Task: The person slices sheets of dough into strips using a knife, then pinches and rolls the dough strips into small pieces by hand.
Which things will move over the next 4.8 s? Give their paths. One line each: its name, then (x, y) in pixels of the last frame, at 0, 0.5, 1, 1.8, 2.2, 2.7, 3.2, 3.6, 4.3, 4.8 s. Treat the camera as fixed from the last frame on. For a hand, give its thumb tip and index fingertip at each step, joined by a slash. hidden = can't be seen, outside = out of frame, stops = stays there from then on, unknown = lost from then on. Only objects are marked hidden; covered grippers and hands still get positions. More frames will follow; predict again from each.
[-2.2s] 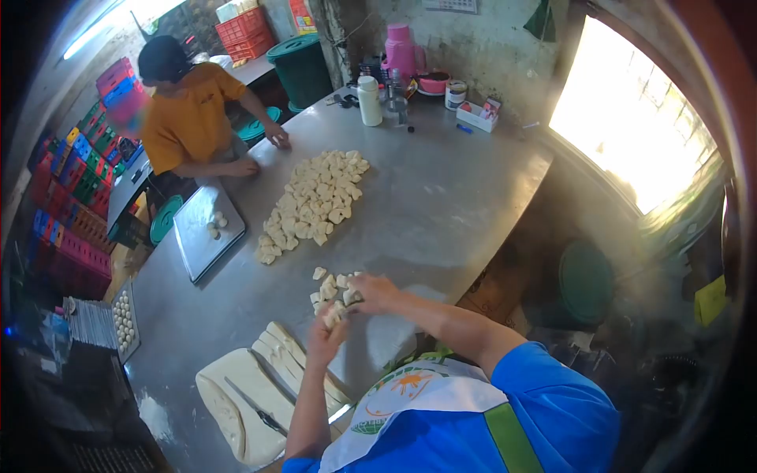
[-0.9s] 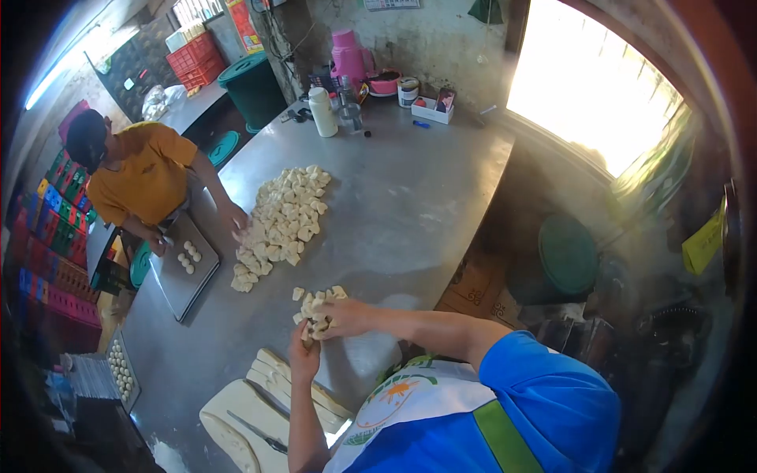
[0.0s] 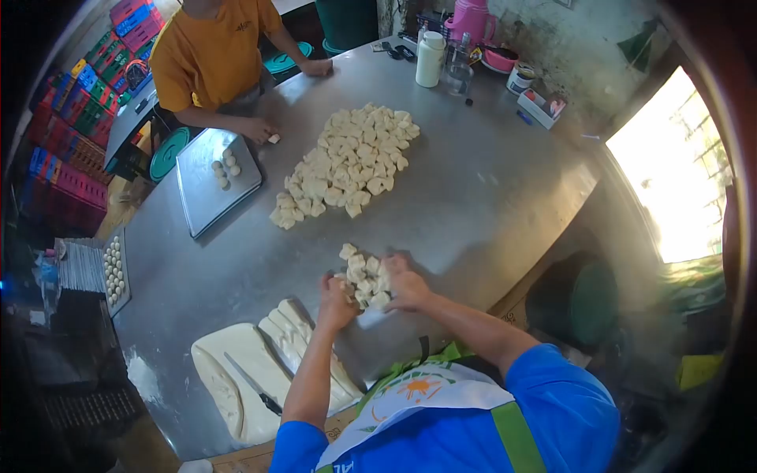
long dough strip: (305, 329) (305, 329) (322, 353) (458, 322) (410, 298) (357, 361) (409, 353) (404, 342) (352, 331) (347, 338)
small bunch of dough pieces: (365, 279) (300, 158) hidden hidden hidden hidden hidden hidden hidden hidden
left hand: (357, 309)/(339, 278) (275, 241)/(282, 228) (300, 341)/(285, 313) (392, 373)/(382, 364) (349, 332)/(349, 317) (402, 336)/(406, 313) (390, 313)/(388, 296) (391, 310)/(391, 303) (391, 310)/(393, 302) (386, 306)/(387, 283)
right hand: (387, 303)/(380, 259) (299, 224)/(299, 193) (288, 313)/(289, 303) (491, 289)/(494, 276) (477, 296)/(484, 288) (385, 390)/(389, 381) (396, 330)/(395, 307) (389, 323)/(394, 302) (392, 301)/(395, 285) (384, 321)/(382, 303)

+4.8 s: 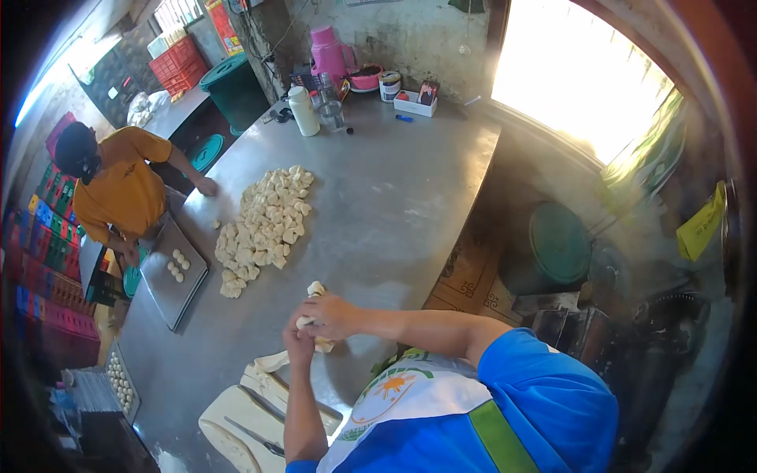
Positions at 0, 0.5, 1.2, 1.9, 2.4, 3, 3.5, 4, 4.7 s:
long dough strip: (284, 357) (283, 357) (277, 360) (283, 358) (276, 360) (272, 363) (272, 363) (274, 364) (329, 344)
left hand: (316, 325)/(307, 306) (313, 324)/(303, 304) (313, 329)/(301, 309) (320, 326)/(314, 316) (308, 335)/(294, 313) (307, 342)/(291, 322) (305, 350)/(283, 326) (308, 354)/(303, 342) (312, 338)/(312, 328)
right hand: (307, 335)/(303, 321) (316, 338)/(312, 323) (305, 344)/(302, 328) (305, 332)/(304, 320) (304, 346)/(301, 332) (300, 349)/(296, 337) (303, 341)/(297, 327) (305, 330)/(303, 314) (305, 331)/(302, 317)

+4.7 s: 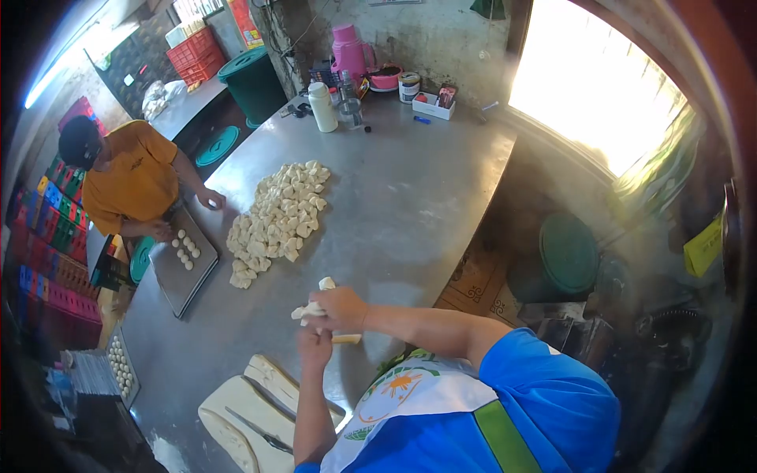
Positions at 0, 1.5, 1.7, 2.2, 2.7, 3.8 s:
long dough strip: (338, 338) (336, 341) (314, 323) (322, 330) (318, 324) hidden
left hand: (322, 331)/(323, 322) (330, 329)/(320, 307) (318, 323)/(315, 308) (326, 328)/(316, 308) (330, 329)/(326, 313) (326, 325)/(329, 316)
right hand: (316, 325)/(314, 311) (328, 318)/(328, 301) (315, 337)/(311, 320) (326, 332)/(321, 316) (332, 313)/(337, 302) (316, 320)/(317, 315)

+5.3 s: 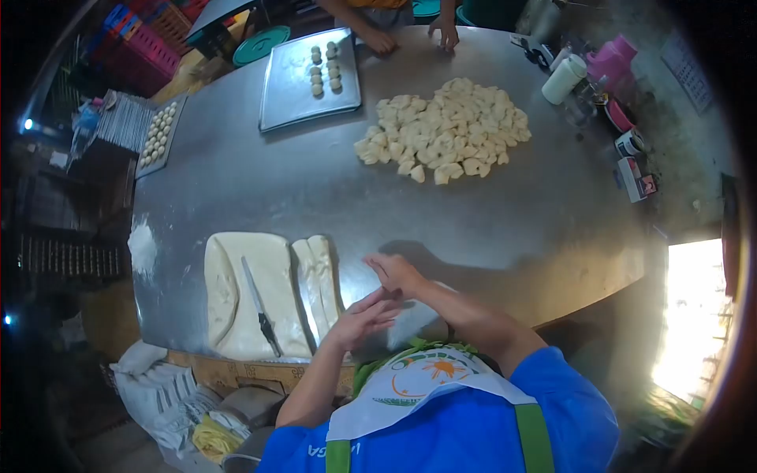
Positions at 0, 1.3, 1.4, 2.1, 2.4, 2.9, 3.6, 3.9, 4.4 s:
long dough strip: (328, 284) (519, 301) (515, 275) (413, 361) (427, 359) (481, 351) (451, 334) (454, 332) (401, 315)
left hand: (377, 295)/(387, 284) (438, 312)/(440, 289) (427, 305)/(429, 281) (420, 337)/(447, 309) (465, 320)/(467, 296) (470, 307)/(480, 290) (457, 302)/(461, 298) (454, 298)/(468, 274) (455, 309)/(465, 290)
right hand: (369, 261)/(368, 256) (554, 299)/(568, 297) (552, 300)/(567, 299) (439, 423)/(443, 409) (444, 356)/(444, 338) (481, 326)/(485, 308) (460, 288)/(471, 268) (469, 290)/(477, 271) (469, 274)/(479, 264)

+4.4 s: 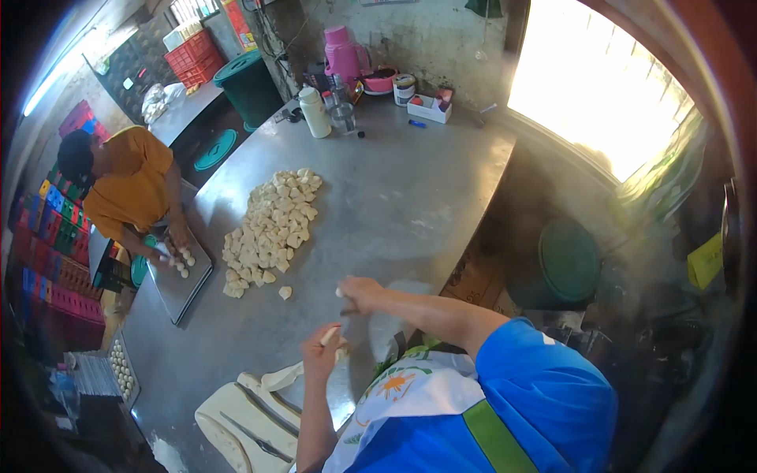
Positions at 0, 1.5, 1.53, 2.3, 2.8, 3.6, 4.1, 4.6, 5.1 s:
long dough strip: (296, 370) (284, 376) (282, 377) (290, 374) (281, 378) (287, 377) (274, 381) (275, 381) (332, 339)
left hand: (337, 338)/(333, 321) (316, 340)/(306, 314) (314, 337)/(305, 313) (317, 333)/(318, 325) (312, 338)/(304, 320) (311, 346)/(313, 339) (300, 347)/(291, 333) (301, 353)/(281, 333) (327, 338)/(328, 326)
right hand: (337, 308)/(339, 296) (319, 348)/(312, 334) (317, 354)/(309, 340) (308, 336)/(308, 324) (312, 354)/(306, 340) (304, 340)/(302, 325) (294, 359)/(289, 347) (304, 360)/(300, 350) (315, 320)/(319, 307)

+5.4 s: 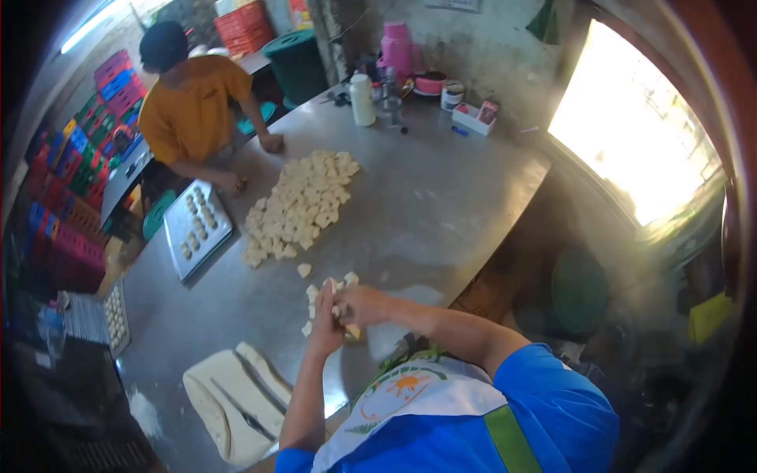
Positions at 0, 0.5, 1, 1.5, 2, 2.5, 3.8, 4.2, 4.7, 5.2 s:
long dough strip: (351, 330) (337, 322) (339, 313) (319, 307) (323, 325) (332, 340) (309, 322) (318, 341) (301, 319) hidden
small bunch of dough pieces: (330, 292) (330, 292) (330, 292) (330, 292) (330, 292) (330, 292) (330, 292) (330, 292) (330, 292) (308, 276)
left hand: (337, 312)/(327, 282) (342, 323)/(338, 303) (342, 317)/(342, 306) (325, 309)/(326, 298) (328, 317)/(322, 296) (331, 321)/(326, 302) (308, 317)/(304, 298) (318, 339)/(321, 331) (301, 325)/(304, 319) (297, 342)/(275, 329)
right hand: (340, 313)/(336, 298) (346, 300)/(352, 286) (338, 296)/(342, 287) (318, 317)/(317, 303) (327, 330)/(323, 315) (333, 314)/(336, 300) (316, 325)/(317, 310) (318, 322)/(329, 311) (292, 332)/(296, 317) (348, 314)/(339, 278)

